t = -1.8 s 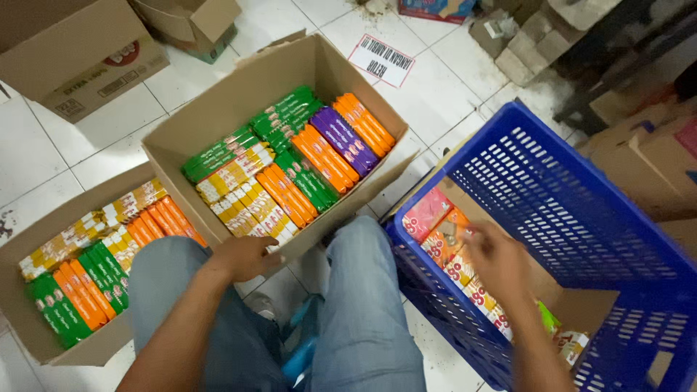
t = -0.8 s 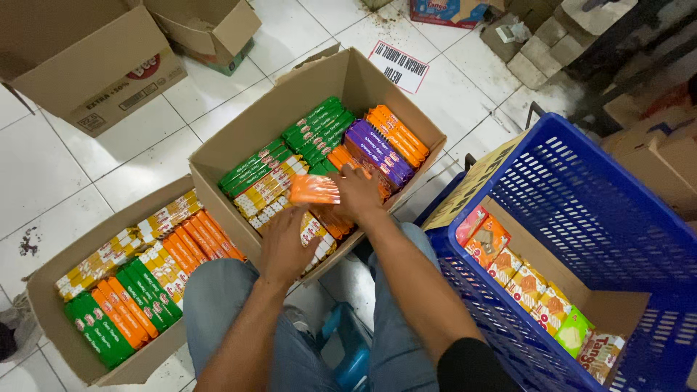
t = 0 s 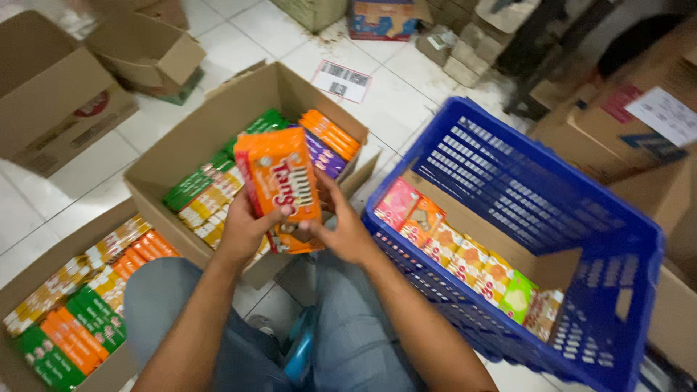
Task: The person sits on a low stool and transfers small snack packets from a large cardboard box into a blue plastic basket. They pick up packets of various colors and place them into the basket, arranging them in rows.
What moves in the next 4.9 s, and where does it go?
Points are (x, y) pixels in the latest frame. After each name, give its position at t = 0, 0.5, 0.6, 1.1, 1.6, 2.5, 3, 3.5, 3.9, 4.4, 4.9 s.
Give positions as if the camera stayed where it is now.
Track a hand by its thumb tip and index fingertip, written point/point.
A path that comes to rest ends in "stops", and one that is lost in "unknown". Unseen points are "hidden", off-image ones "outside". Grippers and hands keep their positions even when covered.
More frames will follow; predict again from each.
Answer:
bunch of orange Tango wafer packets: (280, 189) (490, 179) (493, 200) (457, 248) (465, 256) (445, 258) (439, 253) stops
bunch of purple Tango wafer packets: (323, 155) (323, 155) (323, 155) (323, 155) (323, 155) (323, 155) (323, 155) (323, 155) (310, 153) (302, 157) (266, 147)
left hand: (292, 214)/(277, 180) (412, 197)/(401, 154) (409, 196)/(409, 162) (412, 200)/(413, 160) (402, 202)/(402, 165) (400, 204)/(401, 166) (401, 201)/(399, 166) (306, 173)/(314, 157) (312, 163)/(330, 147) (304, 165)/(307, 146) (267, 142)/(244, 131)
right hand: (296, 224)/(314, 168) (505, 178)/(503, 176) (506, 194)/(501, 199) (466, 245)/(468, 254) (470, 255)/(482, 257) (454, 258)/(464, 268) (445, 270)/(451, 277) (461, 242)/(458, 234) (446, 235)/(449, 237) (448, 235)/(448, 237) (458, 244)/(450, 234)

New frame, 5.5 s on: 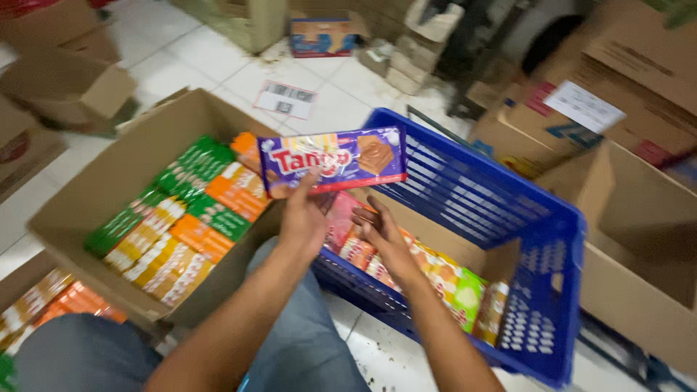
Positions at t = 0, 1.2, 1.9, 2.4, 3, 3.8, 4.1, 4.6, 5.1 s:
bunch of purple Tango wafer packets: (333, 160) (425, 281) (427, 281) (420, 279) stops
bunch of orange Tango wafer packets: (247, 150) (247, 150) (247, 150) (247, 150) (247, 150) (247, 150) (247, 150) (247, 150) (262, 153)
left hand: (314, 163)/(321, 165) (370, 246)/(360, 234) (369, 246)/(360, 235) (369, 247)/(362, 236) (367, 247)/(360, 236) (282, 286)/(286, 256) (254, 280)/(252, 256) (250, 186)/(255, 162) (261, 165)/(271, 152)
right hand: (363, 225)/(369, 198) (427, 282)/(430, 289) (427, 277)/(432, 281) (422, 277)/(427, 281) (420, 283)/(422, 288) (427, 237)/(426, 219) (233, 214)/(220, 204) (251, 194)/(250, 188) (247, 192)/(249, 186)

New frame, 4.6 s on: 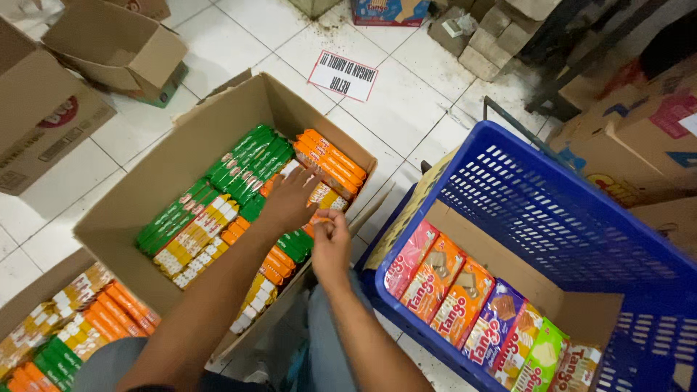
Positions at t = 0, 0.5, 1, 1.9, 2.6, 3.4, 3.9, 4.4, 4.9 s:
bunch of orange Tango wafer packets: (330, 161) (327, 163) (288, 182) (616, 336) (559, 365) (558, 369) (552, 367) (554, 375) (559, 352)
left hand: (315, 207)/(322, 178) (325, 176)/(338, 163) (292, 207)/(273, 171) (463, 298)/(437, 240) (451, 289)/(444, 230) (454, 289)/(455, 230) (463, 296)/(456, 238) (461, 292)/(459, 237) (435, 281)/(430, 230)
right hand: (320, 224)/(318, 215) (316, 221)/(318, 214) (321, 224)/(316, 214) (640, 316)/(625, 288) (562, 353)/(553, 349) (543, 359)/(539, 354) (540, 363)/(545, 362) (539, 335)/(536, 310) (533, 314)/(511, 288)

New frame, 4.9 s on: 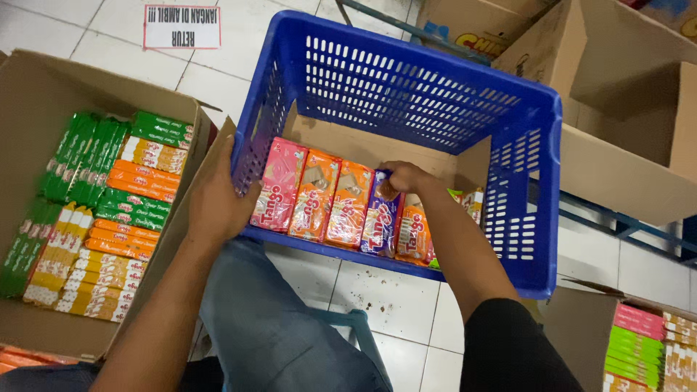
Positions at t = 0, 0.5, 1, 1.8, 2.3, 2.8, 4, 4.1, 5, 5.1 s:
bunch of green Tango wafer packets: (162, 128) (162, 128) (162, 128) (162, 128) (162, 128) (162, 128) (162, 128) (162, 128) (177, 128) (177, 129)
left hand: (257, 189)/(229, 142) (259, 181)/(229, 136) (257, 180)/(229, 134) (254, 175)/(227, 130) (250, 179)/(221, 136) (222, 176)/(191, 143) (109, 160)/(98, 138) (122, 144)/(110, 118) (139, 129)/(142, 100) (135, 128)/(145, 99)
right hand: (395, 185)/(378, 171) (352, 165)/(342, 160) (325, 157)/(316, 147) (300, 157)/(291, 150) (290, 164)/(283, 155) (301, 112)/(305, 100) (106, 227)/(116, 225) (118, 228)/(126, 222) (95, 226)/(117, 219) (93, 224)/(118, 215)

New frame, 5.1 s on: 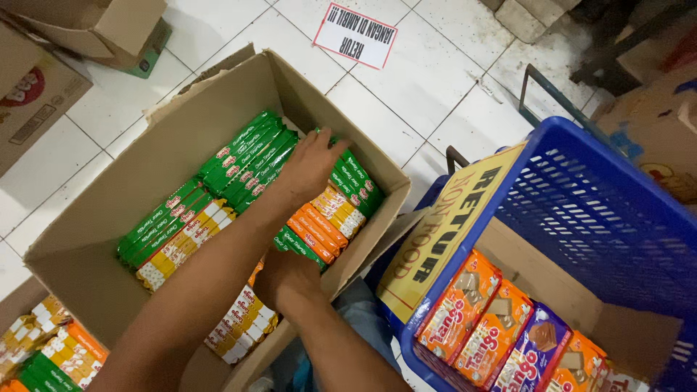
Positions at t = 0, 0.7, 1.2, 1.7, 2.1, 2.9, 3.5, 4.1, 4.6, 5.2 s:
bunch of green Tango wafer packets: (355, 180) (346, 194) outside outside outside outside outside outside stops
left hand: (320, 166)/(344, 142) (323, 233)/(358, 163) outside outside outside outside outside outside outside outside
right hand: (257, 276)/(273, 262) (250, 293)/(241, 287) outside outside outside outside outside outside (238, 363)/(228, 334) (272, 232)/(258, 209)

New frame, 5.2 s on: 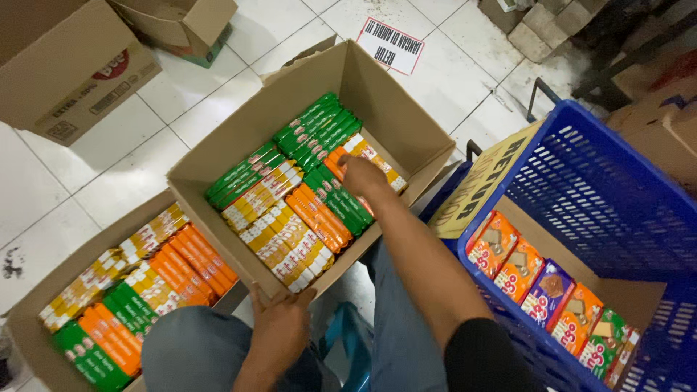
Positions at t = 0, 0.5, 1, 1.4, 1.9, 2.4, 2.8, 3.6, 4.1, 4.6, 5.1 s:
bunch of yellow-and-white Tango wafer packets: (377, 162) (377, 162) (377, 162) (377, 162) (384, 159) (393, 150) (404, 130) (541, 224) (496, 241) (483, 232) (492, 233)
left hand: (308, 319)/(314, 293) (330, 281)/(315, 264) (327, 263)/(318, 256) (360, 223)/(373, 213) (386, 177)/(400, 155) (393, 156)/(412, 147) (408, 113)/(406, 122) (529, 246)/(522, 193) (506, 241)/(504, 198) (502, 239)/(503, 196) (508, 235)/(500, 197)
right hand: (354, 179)/(340, 164) (372, 168)/(364, 153) (360, 165)/(371, 159) (465, 246)/(471, 217) (491, 327)/(501, 292) (496, 322)/(506, 290) (510, 314)/(516, 292) (542, 208)/(546, 210) (490, 243)/(505, 244) (481, 245)/(488, 237) (492, 239)/(487, 250)

